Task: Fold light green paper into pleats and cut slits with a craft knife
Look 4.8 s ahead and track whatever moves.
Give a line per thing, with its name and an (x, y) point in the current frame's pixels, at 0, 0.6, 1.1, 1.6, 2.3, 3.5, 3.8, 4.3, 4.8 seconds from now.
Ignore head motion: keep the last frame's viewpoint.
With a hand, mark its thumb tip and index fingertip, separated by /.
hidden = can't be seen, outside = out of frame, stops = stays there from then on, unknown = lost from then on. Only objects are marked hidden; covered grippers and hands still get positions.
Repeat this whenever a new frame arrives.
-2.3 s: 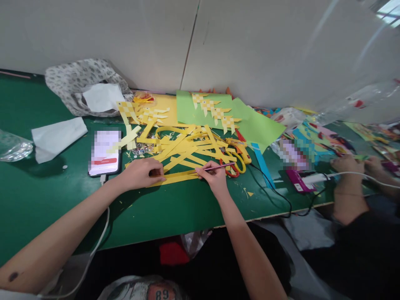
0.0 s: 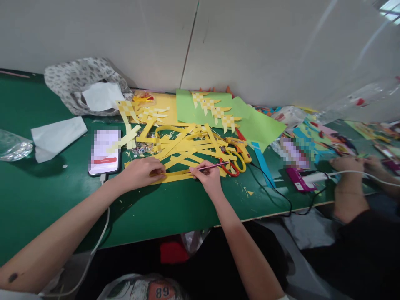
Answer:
purple craft knife: (212, 167) (222, 164) (233, 163) (236, 166) (203, 173) (192, 176) (193, 176) (196, 176) (192, 178)
folded yellow paper strip: (174, 176) (173, 176) (174, 176) (174, 176) (171, 176) (170, 179) (169, 178) (170, 179) (171, 195)
left hand: (165, 175)/(162, 175) (164, 174)/(162, 175) (164, 175)/(162, 175) (164, 174)/(162, 174) (174, 173)/(168, 173) (171, 165)/(168, 170) (173, 166)/(168, 171) (172, 165)/(169, 167) (172, 166)/(166, 170)
right hand: (189, 168)/(196, 172) (198, 166)/(205, 170) (207, 165)/(214, 168) (211, 163)/(217, 168) (176, 166)/(190, 164) (172, 168)/(184, 167) (172, 167)/(186, 168) (173, 168)/(188, 169) (171, 171)/(184, 170)

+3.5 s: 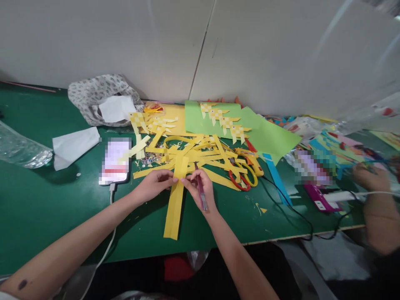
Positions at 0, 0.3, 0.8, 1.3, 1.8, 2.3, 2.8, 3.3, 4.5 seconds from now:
purple craft knife: (201, 190) (201, 190) (204, 191) (201, 193) (203, 190) (205, 191) (206, 192) (203, 193) (211, 190)
folded yellow paper strip: (177, 192) (177, 191) (178, 192) (178, 209) (179, 209) (178, 190) (181, 183) (179, 181) (173, 165)
left hand: (178, 178)/(176, 182) (181, 178)/(176, 183) (179, 178)/(177, 179) (179, 178)/(174, 182) (180, 179)/(176, 182) (181, 185)/(174, 189) (182, 187)/(176, 185) (179, 178)/(174, 182) (176, 175)/(171, 168)
right hand: (180, 181)/(192, 180) (180, 181)/(194, 181) (181, 182)/(196, 182) (178, 184)/(192, 183) (182, 180)/(196, 181) (183, 180)/(196, 179) (187, 177)/(199, 179) (185, 178)/(197, 179) (193, 175)/(204, 175)

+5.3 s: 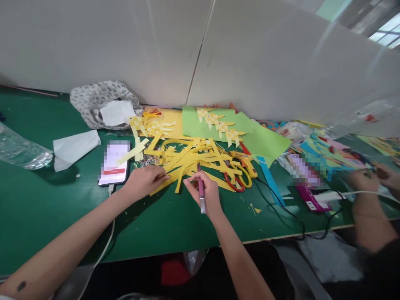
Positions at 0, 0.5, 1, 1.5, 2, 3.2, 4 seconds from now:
purple craft knife: (201, 192) (190, 191) (212, 173) hidden hidden (206, 162) (206, 162)
folded yellow paper strip: (170, 178) (178, 172) (174, 172) (183, 184) (178, 171) (177, 169) (181, 169)
left hand: (167, 176)/(163, 178) (175, 189)/(173, 179) (167, 172)/(170, 173) (177, 189)/(178, 190) (170, 175)/(169, 179) (171, 174)/(169, 169) (174, 178)/(172, 178)
right hand: (184, 183)/(190, 182) (186, 186)/(185, 182) (221, 172)/(217, 157) (191, 165)/(188, 162) (189, 160)/(191, 160) (174, 168)/(186, 158) (197, 158)/(195, 161)

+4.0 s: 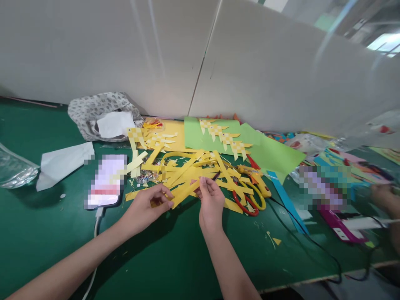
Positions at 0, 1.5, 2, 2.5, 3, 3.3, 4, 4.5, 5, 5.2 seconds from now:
folded yellow paper strip: (183, 192) (171, 196) (185, 174) (185, 174) (185, 174) (185, 174) (185, 174) hidden hidden hidden
light green paper sheet: (213, 135) (213, 120) (162, 133) (167, 203) (173, 218) (183, 211) (189, 225) (181, 218) (183, 213) (184, 211)
left hand: (174, 201)/(171, 200) (163, 190)/(145, 207) (153, 172)/(171, 175) (155, 178)/(165, 180) (142, 167)/(169, 177) (143, 166)/(169, 174) (150, 189)/(153, 181) (163, 183)/(164, 172) (162, 179)/(164, 173) (162, 178)/(164, 173)
right hand: (201, 175)/(199, 179) (221, 103)/(228, 107) (165, 168)/(169, 177) (200, 202)/(203, 211) (207, 188)/(209, 191) (214, 188)/(224, 187) (221, 175)/(215, 176) (210, 193)/(209, 188) (211, 193)/(215, 187) (211, 191)/(215, 188)

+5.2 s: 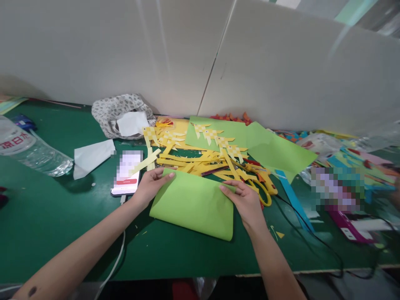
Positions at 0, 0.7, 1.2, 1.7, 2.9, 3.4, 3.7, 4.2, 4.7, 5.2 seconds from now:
light green paper sheet: (193, 203) (196, 203) (194, 216) (197, 237) (200, 231) (199, 233) (199, 233) (200, 233) (200, 233) (198, 237)
left hand: (176, 174)/(177, 169) (176, 174)/(177, 170) (179, 181)/(181, 177) (184, 190)/(186, 185) (181, 185)/(181, 184) (181, 186)/(180, 184) (181, 186)/(180, 184) (181, 187)/(181, 184) (182, 187)/(181, 185) (184, 192)/(184, 188)
right hand: (219, 186)/(222, 184) (223, 184)/(227, 182) (214, 189)/(218, 182) (197, 200)/(198, 199) (203, 197)/(202, 196) (202, 199)/(201, 198) (202, 199)/(201, 198) (202, 198)/(201, 197) (203, 198)/(201, 198) (199, 201)/(197, 203)

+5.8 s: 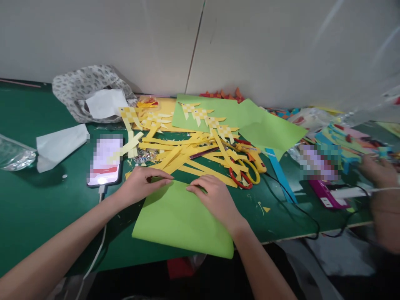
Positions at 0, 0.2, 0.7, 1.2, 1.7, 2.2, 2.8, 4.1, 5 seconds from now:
light green paper sheet: (184, 219) (186, 218) (186, 216) (186, 217) (182, 220) (180, 219) (179, 220) (186, 205) (187, 204)
left hand: (171, 181)/(172, 181) (171, 183)/(174, 181) (171, 181)/(173, 179) (170, 181)/(174, 180) (167, 184)/(175, 185) (166, 183)/(174, 186) (167, 184)/(176, 185) (164, 168)/(164, 162) (164, 168)/(164, 164)
right hand: (187, 186)/(188, 189) (188, 186)/(189, 189) (189, 185)/(190, 187) (189, 184)/(190, 187) (181, 188)/(182, 191) (179, 188)/(181, 191) (180, 187)/(181, 189) (196, 178)/(196, 182) (196, 177)/(197, 180)

